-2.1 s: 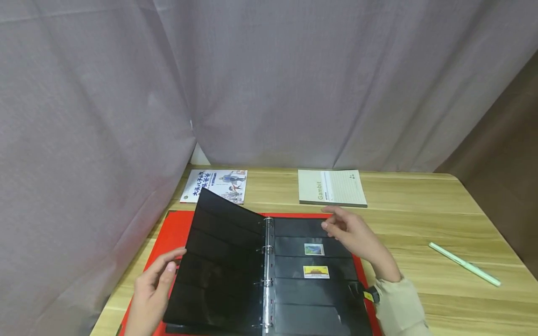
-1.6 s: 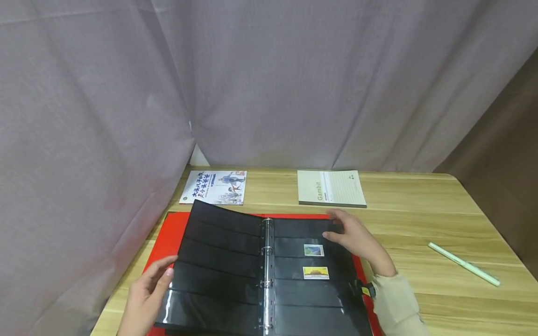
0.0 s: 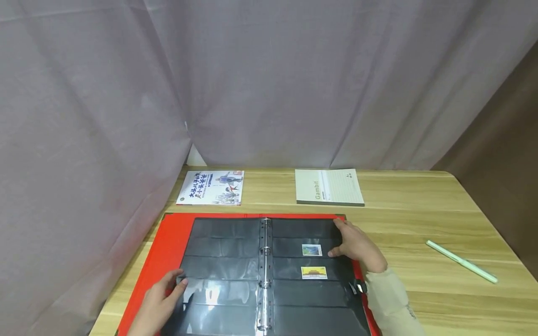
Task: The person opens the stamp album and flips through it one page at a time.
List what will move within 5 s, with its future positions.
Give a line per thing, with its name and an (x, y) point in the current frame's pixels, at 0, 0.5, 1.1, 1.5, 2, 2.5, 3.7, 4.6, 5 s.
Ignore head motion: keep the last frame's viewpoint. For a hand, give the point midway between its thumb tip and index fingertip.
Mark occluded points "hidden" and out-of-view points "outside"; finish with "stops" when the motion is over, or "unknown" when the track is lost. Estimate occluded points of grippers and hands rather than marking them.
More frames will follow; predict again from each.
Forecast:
black album page with two stamps: (312, 275) (312, 275) (312, 275) (312, 275) (312, 276) (314, 275) (314, 273) (312, 266) (309, 263)
left hand: (197, 274) (201, 272) (225, 257) (247, 260) (256, 268) (255, 270) (256, 272) stops
right hand: (340, 237) (340, 237) (338, 238) (338, 238) (338, 237) (343, 232) (354, 247) (350, 237) (345, 231)

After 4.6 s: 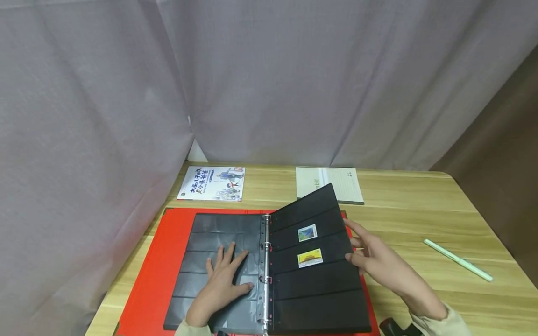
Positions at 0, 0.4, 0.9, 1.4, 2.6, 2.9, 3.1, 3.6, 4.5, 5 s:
black album page with two stamps: (313, 261) (310, 258) (308, 256) (300, 255) (282, 260) (272, 257) (267, 257) (261, 259) (243, 254) (229, 258)
left hand: (259, 267) (260, 267) (261, 267) (260, 266) (282, 242) (279, 241) (278, 242) (269, 249) (231, 256) (202, 257)
right hand: (351, 234) (346, 228) (341, 222) (325, 216) (286, 214) (277, 217) (272, 216) (273, 218) (309, 233) (316, 230)

